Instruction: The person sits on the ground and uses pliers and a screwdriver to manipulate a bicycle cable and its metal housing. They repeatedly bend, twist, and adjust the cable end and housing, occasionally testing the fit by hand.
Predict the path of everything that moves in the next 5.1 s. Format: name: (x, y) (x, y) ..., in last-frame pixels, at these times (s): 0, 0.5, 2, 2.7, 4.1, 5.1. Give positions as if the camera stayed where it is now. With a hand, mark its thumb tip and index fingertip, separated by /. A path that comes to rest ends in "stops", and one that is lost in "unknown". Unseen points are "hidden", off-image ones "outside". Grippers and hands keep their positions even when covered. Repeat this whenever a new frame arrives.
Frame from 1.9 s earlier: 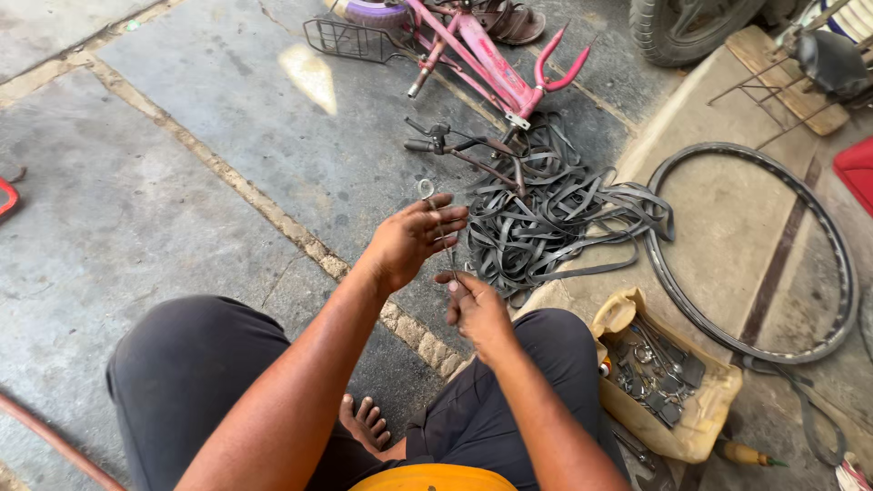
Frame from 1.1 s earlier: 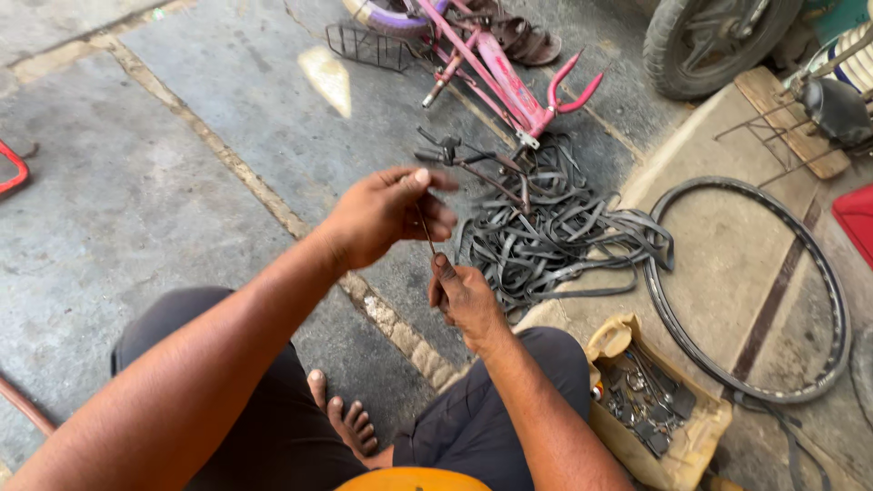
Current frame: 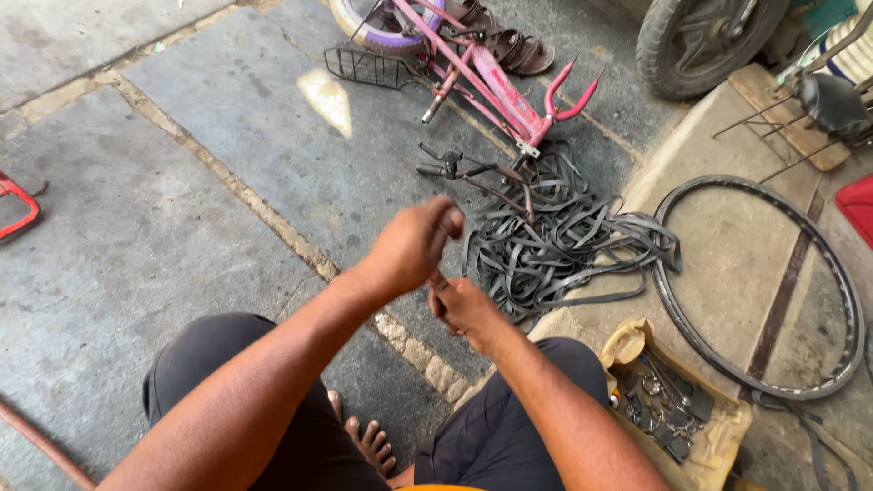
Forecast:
thin metal wire with looped end: (438, 270) hidden (428, 295) (437, 301) (452, 310) hidden
left hand: (461, 220)/(451, 234) (470, 223)/(459, 227) (415, 202)/(432, 220) (470, 230)/(485, 243) (488, 249)/(474, 259) (544, 249)/(518, 251)
right hand: (435, 276)/(440, 316) (438, 285)/(448, 324) (454, 281)/(431, 305) (437, 289)/(436, 334) (443, 310)/(449, 348) unknown

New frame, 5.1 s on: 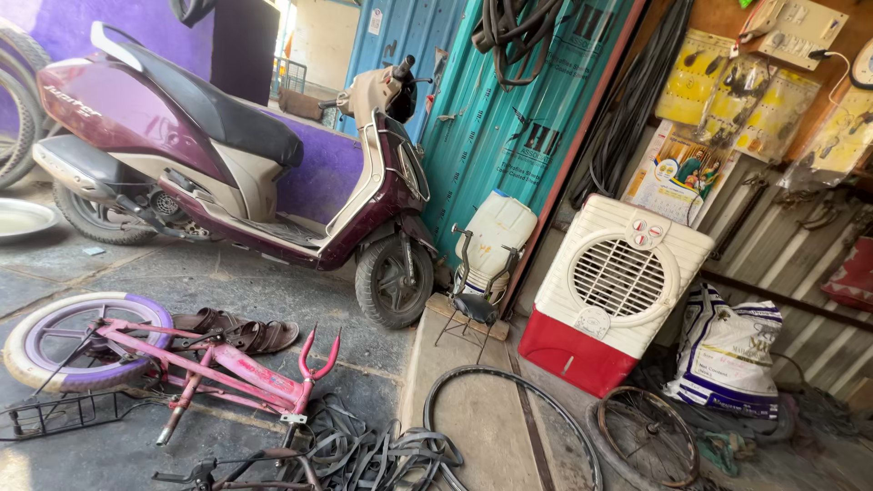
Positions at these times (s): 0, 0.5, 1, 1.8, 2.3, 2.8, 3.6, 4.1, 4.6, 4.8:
left hand: (376, 467)/(356, 481) (380, 471)/(359, 486) (368, 466)/(352, 479) outside outside outside outside outside outside outside

